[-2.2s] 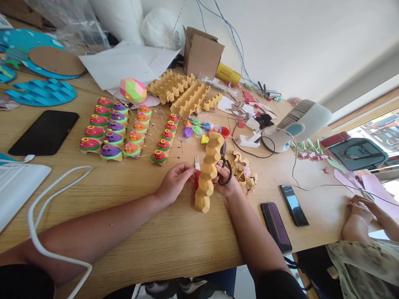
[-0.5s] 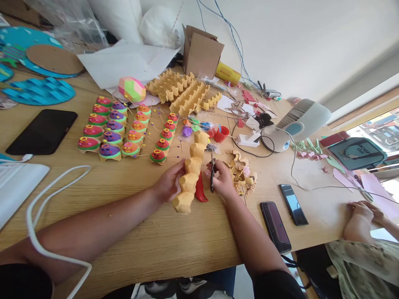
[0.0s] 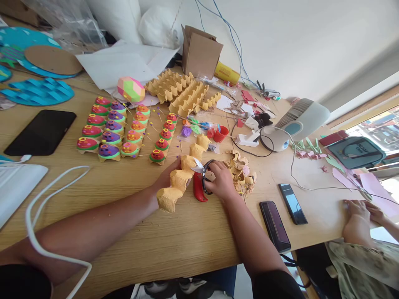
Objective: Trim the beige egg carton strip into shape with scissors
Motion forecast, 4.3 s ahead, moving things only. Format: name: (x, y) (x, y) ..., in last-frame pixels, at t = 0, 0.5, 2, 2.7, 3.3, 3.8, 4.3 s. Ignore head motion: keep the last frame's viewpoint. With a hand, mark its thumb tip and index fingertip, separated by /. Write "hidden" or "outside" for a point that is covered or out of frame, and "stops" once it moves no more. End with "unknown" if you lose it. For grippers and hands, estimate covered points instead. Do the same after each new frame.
beige egg carton strip: (185, 172) (188, 168) (191, 164) (190, 167) (191, 167) (191, 171) (189, 175)
black-handled scissors: (204, 171) (203, 169) (203, 169) (205, 169) (208, 164) stops
left hand: (185, 153)/(190, 165) (187, 154)/(193, 163) (185, 159)/(189, 158) (185, 158)/(190, 160) (186, 160)/(191, 163) (188, 163)/(191, 167) (188, 163)/(189, 169)
right hand: (203, 177)/(204, 171) (203, 176)/(205, 173) (202, 177)/(204, 173) (205, 172)/(209, 174) (206, 170)/(209, 169) stops

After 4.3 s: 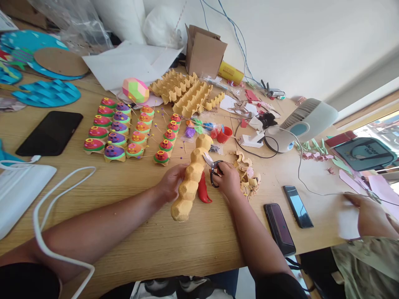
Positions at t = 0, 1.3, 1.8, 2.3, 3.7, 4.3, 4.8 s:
beige egg carton strip: (193, 176) (204, 183) (190, 187) (181, 193) stops
black-handled scissors: (212, 166) (222, 166) (217, 164) (213, 168) stops
left hand: (192, 164)/(193, 170) (197, 165)/(203, 164) (193, 162)/(198, 164) (193, 164)/(193, 174) stops

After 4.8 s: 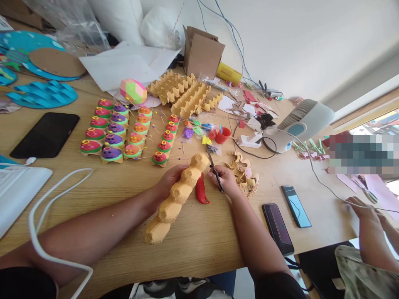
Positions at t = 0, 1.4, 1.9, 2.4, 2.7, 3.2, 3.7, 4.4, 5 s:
beige egg carton strip: (180, 194) (178, 185) (172, 175) (162, 163) (170, 162) (169, 173) (196, 140) (200, 149) (192, 141)
black-handled scissors: (214, 169) (232, 163) (230, 165) (220, 172) (223, 165) (217, 178) (229, 166) (219, 164) (208, 172)
left hand: (192, 165)/(191, 173) (191, 168)/(198, 172) (189, 166)/(197, 166) (186, 167)/(194, 163) (186, 168)/(195, 165) (191, 165)/(196, 166) (199, 178)/(206, 163) (195, 168)/(201, 166) (188, 161)/(196, 158)
right hand: (204, 175)/(212, 179) (222, 169)/(221, 171) (221, 170)/(217, 172) (213, 180)/(211, 183) (215, 170)/(210, 171) (210, 198)/(208, 187) (218, 175)/(215, 172) (209, 169)/(211, 163) (205, 177)/(215, 180)

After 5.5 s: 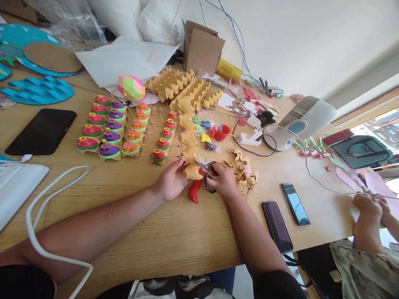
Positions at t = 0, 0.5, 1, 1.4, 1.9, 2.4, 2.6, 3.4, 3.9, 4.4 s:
black-handled scissors: (206, 169) (207, 167) (208, 167) (210, 167) (209, 166) (209, 166) (209, 166) (210, 167) (210, 166) (216, 162)
right hand: (205, 174)/(210, 176) (209, 172)/(211, 173) (210, 171)/(213, 173) (207, 170)/(212, 172) (206, 169)/(211, 168) (207, 169)/(213, 170) (206, 169)/(213, 172) (208, 168)/(214, 170) (207, 167)/(215, 172) (209, 164)/(219, 172)

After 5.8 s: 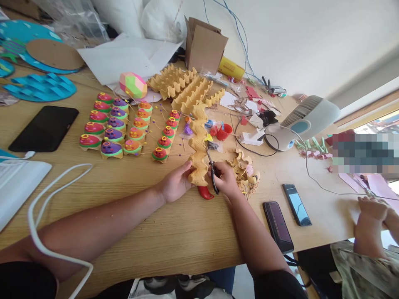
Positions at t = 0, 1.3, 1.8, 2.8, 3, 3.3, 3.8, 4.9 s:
beige egg carton strip: (199, 145) (198, 144) (201, 146) (201, 147) (201, 147) (203, 149) (201, 148) (205, 164)
black-handled scissors: (211, 166) (211, 164) (217, 161) (216, 161) (214, 163) (217, 161) (218, 160) (223, 163)
right hand: (206, 172)/(213, 176) (207, 173)/(215, 176) (211, 167)/(215, 172) (212, 165)/(217, 169) (211, 166)/(216, 165) (213, 164)/(218, 165) (214, 162)/(222, 169) (209, 170)/(212, 171)

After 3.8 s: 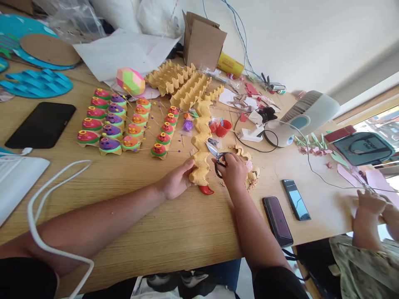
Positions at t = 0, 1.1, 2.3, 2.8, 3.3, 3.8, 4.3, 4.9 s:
beige egg carton strip: (201, 143) (205, 159) (194, 154) (194, 154) (195, 154) (195, 153) (196, 153) (193, 154)
black-handled scissors: (218, 156) (223, 158) (208, 163) (209, 160) (211, 160) (211, 161) (214, 160) (210, 162)
left hand: (195, 160)/(203, 161) (196, 161)/(203, 157) (189, 151)/(198, 152) (188, 151)/(195, 154) (189, 151)/(196, 153) (191, 152)/(198, 150) (191, 152)/(197, 153) (187, 150)/(191, 153)
right hand: (213, 157)/(222, 165) (209, 165)/(211, 166) (205, 168)/(210, 165) (211, 164)/(215, 167) (207, 164)/(213, 164) (206, 165)/(214, 166) (208, 162)/(216, 168) (205, 166)/(214, 168)

